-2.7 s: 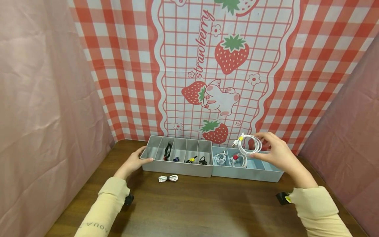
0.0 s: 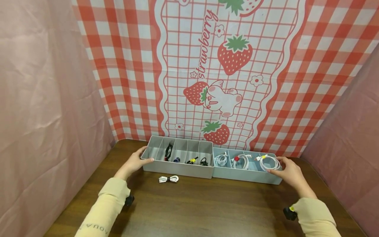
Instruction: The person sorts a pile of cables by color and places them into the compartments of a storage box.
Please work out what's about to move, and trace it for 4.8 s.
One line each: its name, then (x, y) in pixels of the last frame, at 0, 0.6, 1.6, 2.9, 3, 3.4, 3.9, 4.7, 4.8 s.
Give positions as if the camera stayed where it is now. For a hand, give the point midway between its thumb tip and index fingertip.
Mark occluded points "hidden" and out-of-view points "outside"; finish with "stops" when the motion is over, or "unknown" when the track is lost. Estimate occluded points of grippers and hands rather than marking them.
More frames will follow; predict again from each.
coiled white cable with yellow tie: (268, 163) (264, 164) (262, 162) (257, 162) stops
right hand: (273, 164) (269, 165) (267, 163) (260, 162) (261, 162) (263, 160) (265, 158) (266, 153) (266, 153)

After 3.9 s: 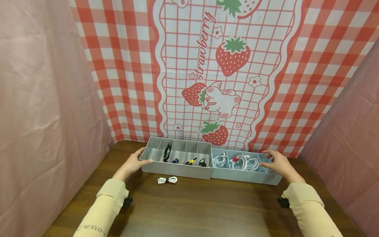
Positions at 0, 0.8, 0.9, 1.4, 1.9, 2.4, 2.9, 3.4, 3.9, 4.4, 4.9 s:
right hand: (263, 158) (264, 154) (264, 153) (261, 151) (259, 149) (254, 148) (246, 149) (234, 150) (224, 150) (211, 151) (203, 153)

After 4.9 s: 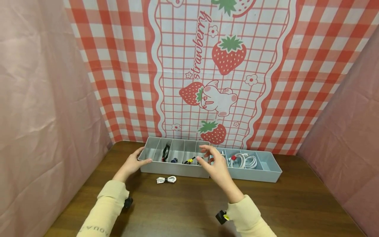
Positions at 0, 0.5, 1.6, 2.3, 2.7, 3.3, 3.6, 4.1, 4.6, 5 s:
small white cable with black tie: (166, 180) (166, 180) (166, 180) (166, 180) (166, 180) (166, 180) (166, 181) (168, 184) (171, 187) (174, 187)
right hand: (201, 152) (195, 156) (182, 169) (177, 176) (176, 180) (176, 183) (176, 183) (180, 184) (185, 184) (187, 184)

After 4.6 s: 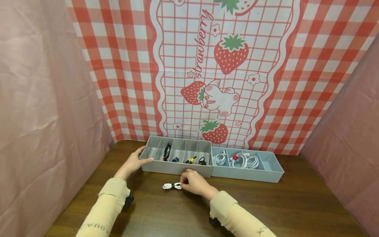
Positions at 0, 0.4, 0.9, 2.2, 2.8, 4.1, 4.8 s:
small white cable with black tie: (172, 186) (175, 187) (179, 186) (194, 179) (202, 171) (231, 159) (245, 156)
right hand: (186, 184) (188, 183) (191, 181) (201, 172) (210, 165) (239, 153) (255, 151)

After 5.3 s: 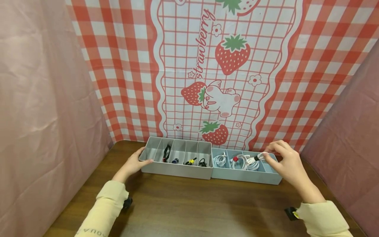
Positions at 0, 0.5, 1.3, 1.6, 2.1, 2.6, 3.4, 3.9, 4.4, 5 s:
small white cable with black tie: (256, 158) (265, 156) (274, 157) (276, 159) (277, 163) (275, 166) (274, 170) (275, 170) (277, 172) (277, 172)
right hand: (267, 154) (276, 152) (286, 155) (288, 156) (289, 161) (287, 164) (282, 167) (284, 166) (287, 164) (285, 157)

